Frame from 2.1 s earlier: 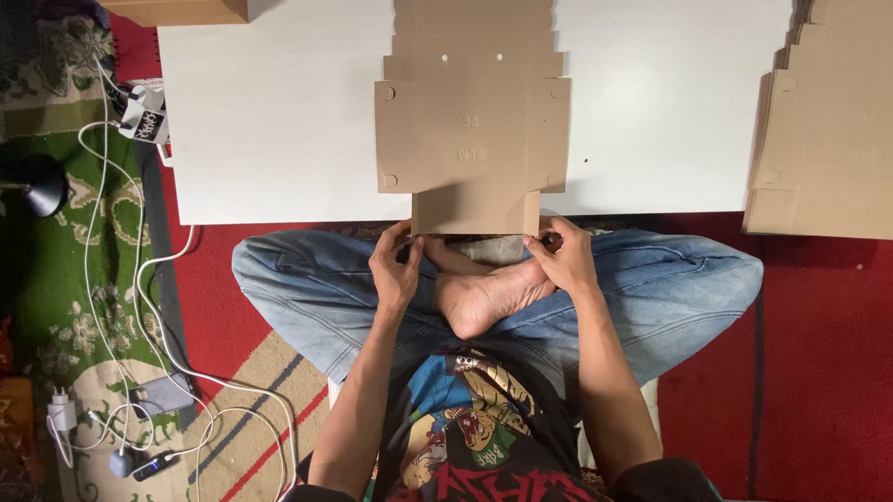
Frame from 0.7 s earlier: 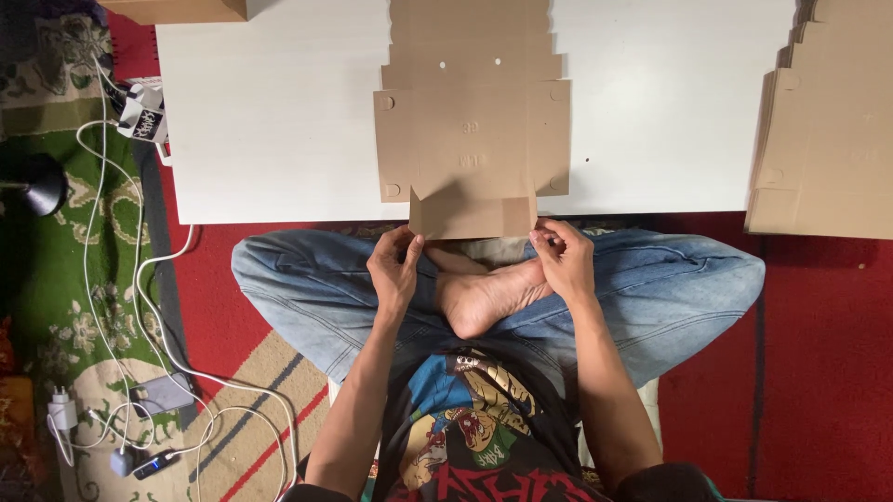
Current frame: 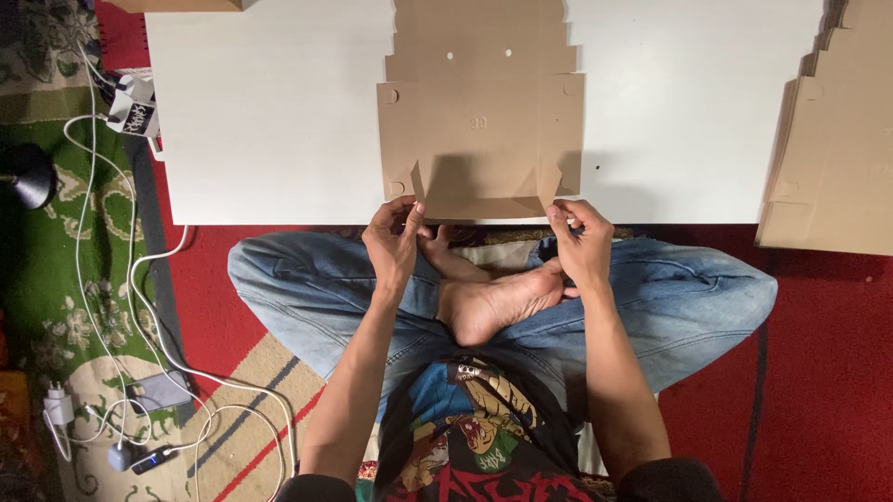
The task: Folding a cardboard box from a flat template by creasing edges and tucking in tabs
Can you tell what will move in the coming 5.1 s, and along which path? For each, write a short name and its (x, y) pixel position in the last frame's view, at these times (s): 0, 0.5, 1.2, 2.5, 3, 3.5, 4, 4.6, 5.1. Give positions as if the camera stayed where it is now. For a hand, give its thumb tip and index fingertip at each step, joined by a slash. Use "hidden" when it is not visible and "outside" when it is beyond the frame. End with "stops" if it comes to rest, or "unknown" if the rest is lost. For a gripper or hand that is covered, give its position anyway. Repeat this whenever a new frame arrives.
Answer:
left hand: (427, 205)/(417, 197) (425, 184)/(418, 180) (421, 189)/(415, 185) (424, 185)/(416, 187) (427, 183)/(387, 171) (425, 185)/(390, 172) (425, 185)/(393, 170) stops
right hand: (549, 207)/(551, 205) (550, 191)/(552, 190) (551, 189)/(552, 188) (548, 187)/(551, 184) (549, 183)/(573, 170) (546, 186)/(581, 164) (543, 188)/(586, 160) (546, 188)/(578, 158) (546, 183)/(570, 153)

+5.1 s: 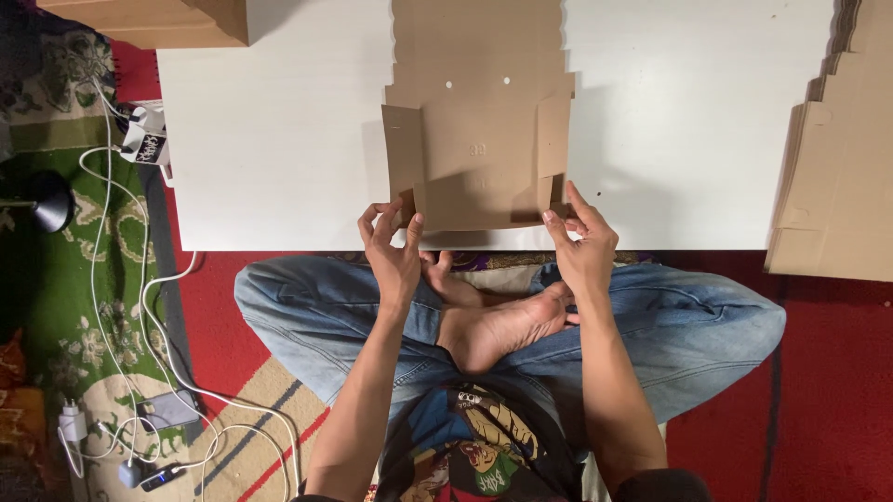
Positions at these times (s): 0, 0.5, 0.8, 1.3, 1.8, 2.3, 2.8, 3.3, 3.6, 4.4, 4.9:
brown cardboard box template: (479, 112) (479, 110) (478, 112) (475, 115) (486, 131) (495, 168) (485, 164) (485, 161) stops
left hand: (420, 214)/(399, 199) (421, 212)/(405, 198) (421, 213)/(409, 200) (418, 214)/(408, 203) (408, 218)/(402, 211) (382, 214)/(379, 214) (438, 297)/(447, 282) (443, 293)/(446, 278) (444, 289)/(446, 277) (450, 284)/(447, 274) (449, 282)/(447, 274)
right hand: (545, 212)/(569, 183) (544, 211)/(562, 190) (543, 211)/(557, 191) (541, 214)/(553, 195) (530, 247)/(538, 230) (481, 291)/(509, 263) (450, 280)/(471, 259) (455, 278)/(471, 260) (457, 280)/(472, 261) (463, 283)/(475, 258) (463, 284)/(474, 261)

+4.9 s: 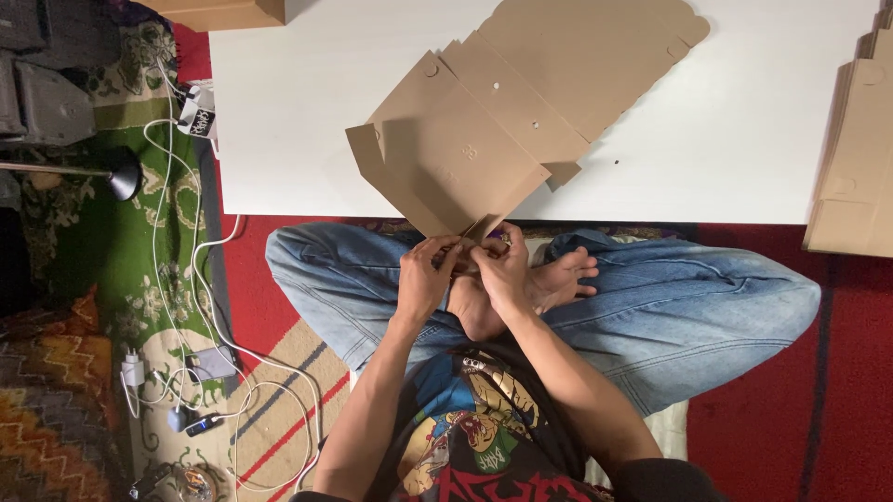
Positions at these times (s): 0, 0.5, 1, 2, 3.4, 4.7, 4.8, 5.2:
left hand: (457, 242)/(456, 235) (459, 246)/(456, 239) (463, 246)/(461, 237) (460, 233)/(464, 227) (472, 239)/(478, 227) (477, 239)/(483, 225) (478, 239)/(484, 224) (476, 241)/(481, 231)

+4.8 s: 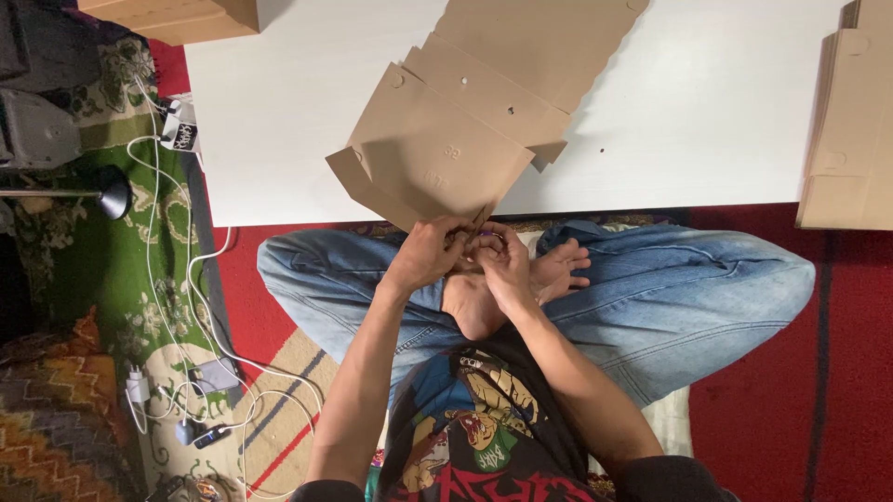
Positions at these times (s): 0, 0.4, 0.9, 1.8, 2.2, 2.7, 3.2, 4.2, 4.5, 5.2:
brown cardboard box template: (476, 114) (476, 115) (475, 114) (476, 115) (476, 120) (474, 125) (467, 135) (451, 130) (466, 124) (475, 120)
left hand: (465, 237)/(471, 222) (464, 239)/(469, 229) (462, 236)/(465, 230) (467, 240)/(471, 220) (455, 235)/(459, 213) (383, 206)/(365, 203) (391, 215)/(385, 211) (457, 254)/(441, 258) (485, 252)/(470, 256) (479, 252)/(452, 226)
right hand: (473, 252)/(480, 224) (468, 250)/(482, 225) (469, 249)/(481, 224) (474, 250)/(483, 225) (482, 243)/(498, 225) (482, 247)/(501, 226) (498, 255)/(515, 232) (482, 253)/(499, 220) (485, 277)/(468, 243) (493, 241)/(496, 237)

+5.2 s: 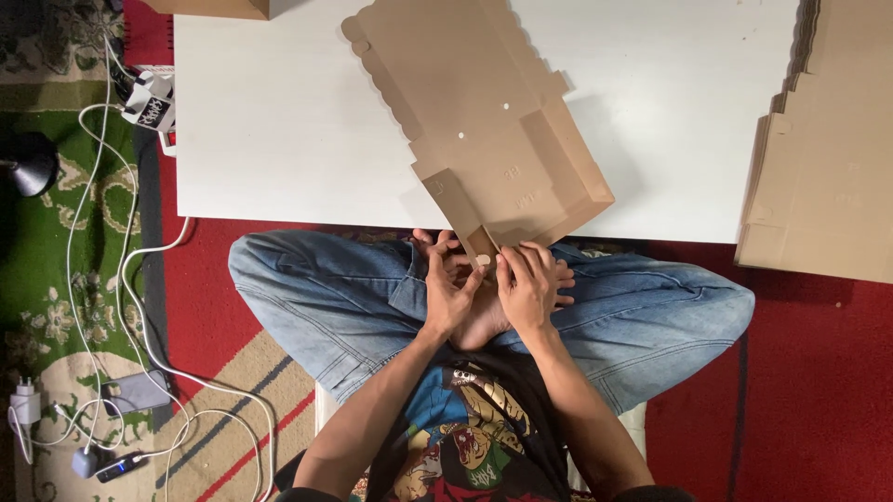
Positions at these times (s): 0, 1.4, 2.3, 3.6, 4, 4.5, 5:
left hand: (484, 264)/(458, 237) (481, 267)/(465, 242) (487, 257)/(477, 252) (497, 254)/(487, 248) (494, 255)/(486, 246) (497, 253)/(487, 245) (498, 248)/(489, 249)
right hand: (498, 254)/(501, 250) (478, 256)/(491, 217) (508, 251)/(507, 244) (510, 247)/(502, 249) (510, 249)/(503, 246) (512, 255)/(505, 246) (521, 249)/(502, 243)

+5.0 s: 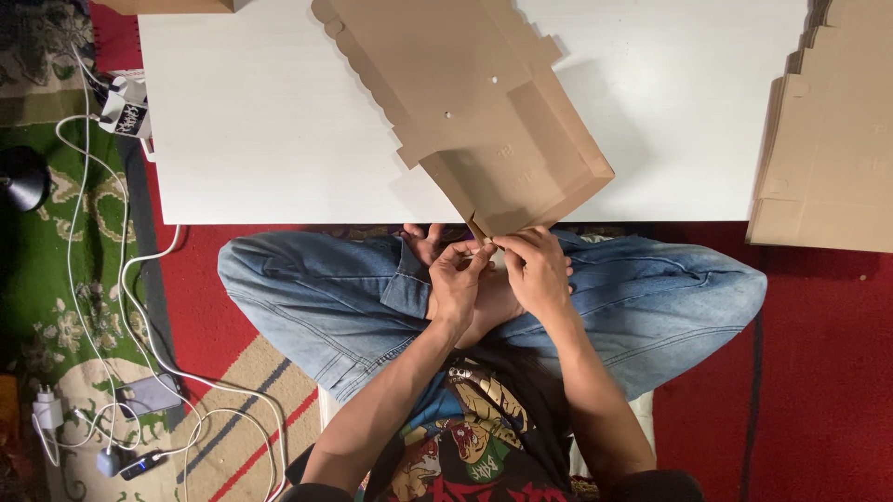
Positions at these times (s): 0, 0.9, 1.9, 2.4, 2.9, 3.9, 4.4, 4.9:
brown cardboard box template: (483, 117) (484, 118) (492, 131) (509, 131) stops
left hand: (490, 243)/(482, 244) (504, 272)/(502, 228) (555, 246)/(552, 229) (574, 249)/(562, 232) (573, 253)/(563, 235) stops
right hand: (512, 245)/(492, 239) (503, 240)/(500, 240) (569, 226)/(566, 221) (575, 234)/(570, 232) (580, 234)/(576, 237) stops

